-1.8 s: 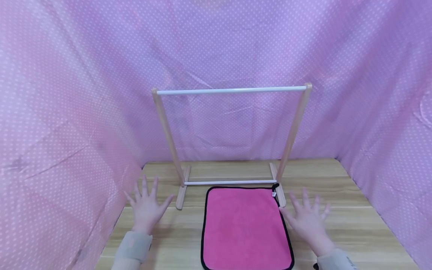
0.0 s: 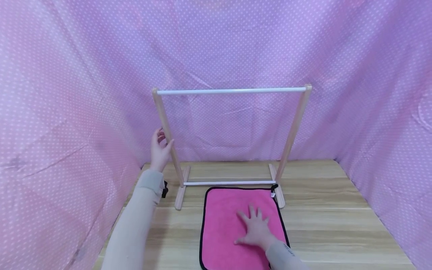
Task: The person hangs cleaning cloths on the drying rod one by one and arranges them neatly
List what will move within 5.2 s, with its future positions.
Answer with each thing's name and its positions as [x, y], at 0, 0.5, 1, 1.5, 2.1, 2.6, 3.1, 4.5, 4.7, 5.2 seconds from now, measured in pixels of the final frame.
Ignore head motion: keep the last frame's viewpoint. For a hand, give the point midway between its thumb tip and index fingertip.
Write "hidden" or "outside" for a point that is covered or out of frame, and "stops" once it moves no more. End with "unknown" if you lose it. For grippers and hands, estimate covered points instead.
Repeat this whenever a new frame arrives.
pink cleaning cloth with black trim: [243, 228] [243, 228] [243, 227] [241, 226] [239, 227] [240, 228] [240, 223] [250, 169] [248, 161] [244, 128]
right hand: [234, 228] [234, 233] [234, 233] [234, 233] [237, 229] [238, 229] [237, 220] [251, 163] [250, 154] [244, 121]

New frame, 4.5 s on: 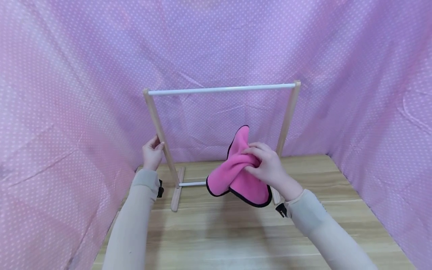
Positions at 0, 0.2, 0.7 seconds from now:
pink cleaning cloth with black trim: [241, 167] [239, 158] [233, 126]
right hand: [243, 161] [241, 152] [233, 119]

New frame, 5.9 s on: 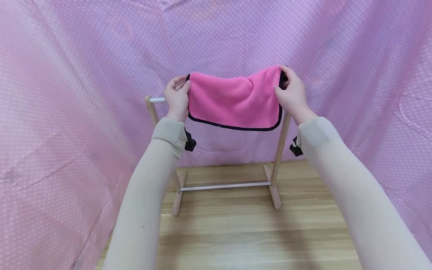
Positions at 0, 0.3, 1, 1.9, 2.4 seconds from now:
pink cleaning cloth with black trim: [235, 100] [231, 108] [234, 112] [230, 109] [233, 112]
left hand: [188, 76] [182, 83] [181, 100] [174, 94] [178, 105]
right hand: [278, 74] [273, 83] [281, 97] [281, 86] [282, 95]

